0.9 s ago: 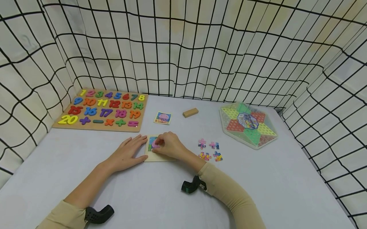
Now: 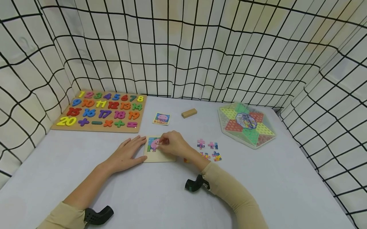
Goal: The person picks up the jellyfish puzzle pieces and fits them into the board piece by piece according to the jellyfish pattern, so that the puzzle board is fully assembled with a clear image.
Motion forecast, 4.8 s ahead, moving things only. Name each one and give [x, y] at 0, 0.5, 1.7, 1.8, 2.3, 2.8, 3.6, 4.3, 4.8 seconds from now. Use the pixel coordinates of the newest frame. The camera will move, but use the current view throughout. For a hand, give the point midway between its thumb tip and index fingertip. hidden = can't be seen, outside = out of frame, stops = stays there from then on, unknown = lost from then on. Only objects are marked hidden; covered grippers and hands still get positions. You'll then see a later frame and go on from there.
pink and purple jigsaw piece: [201, 144] [201, 144] [202, 143] [202, 143] [201, 143] [200, 144] [187, 142] [171, 143] [162, 145]
right hand: [152, 145] [166, 140] [193, 142] [193, 143] [193, 143] [194, 139] [180, 135] [164, 136] [157, 139]

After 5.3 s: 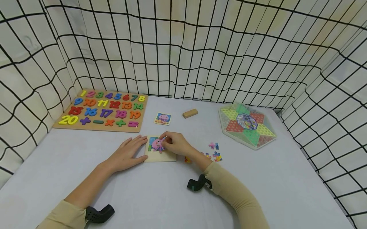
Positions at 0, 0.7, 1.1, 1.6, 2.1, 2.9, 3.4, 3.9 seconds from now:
right hand: [154, 141] [153, 143] [153, 143] [152, 143] [158, 141] [175, 138] [188, 138] [201, 139]

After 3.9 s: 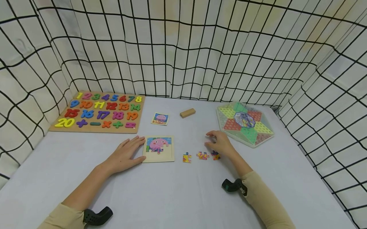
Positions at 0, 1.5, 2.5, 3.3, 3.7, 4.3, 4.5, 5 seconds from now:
pink and blue jigsaw piece: hidden [211, 145] [198, 141] [179, 141] [169, 143] [166, 145] stops
right hand: [198, 139] [207, 143] [193, 137] [173, 138] [165, 139] [162, 142] stops

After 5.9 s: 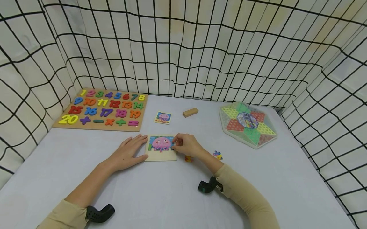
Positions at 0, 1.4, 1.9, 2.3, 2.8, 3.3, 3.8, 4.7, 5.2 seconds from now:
yellow corner jigsaw piece: [189, 158] [189, 157] [189, 158] [188, 158] [184, 153] [174, 152] [166, 153] [153, 153] [152, 154]
right hand: [166, 145] [182, 155] [182, 156] [182, 152] [178, 148] [169, 146] [161, 148] [147, 147] [146, 149]

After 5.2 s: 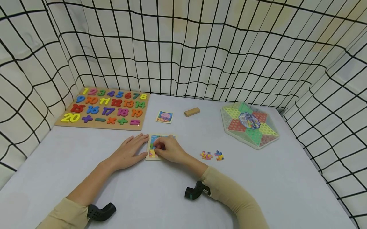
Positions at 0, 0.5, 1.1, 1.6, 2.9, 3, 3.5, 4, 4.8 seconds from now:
right hand: [148, 148] [148, 150] [147, 151] [148, 151] [174, 147] [177, 147] [190, 150] [197, 155] [194, 147]

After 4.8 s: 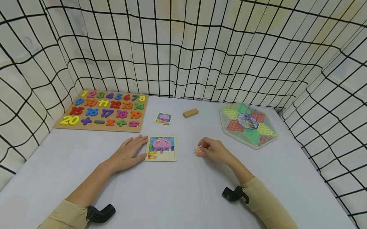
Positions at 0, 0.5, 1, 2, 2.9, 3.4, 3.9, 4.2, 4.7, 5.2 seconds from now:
orange and pink jigsaw piece: [200, 152] [194, 150] [184, 150] [165, 152] [160, 154] stops
right hand: [193, 148] [186, 146] [176, 145] [158, 148] [152, 151] [152, 152] [153, 152] [157, 151] [169, 147] [184, 143]

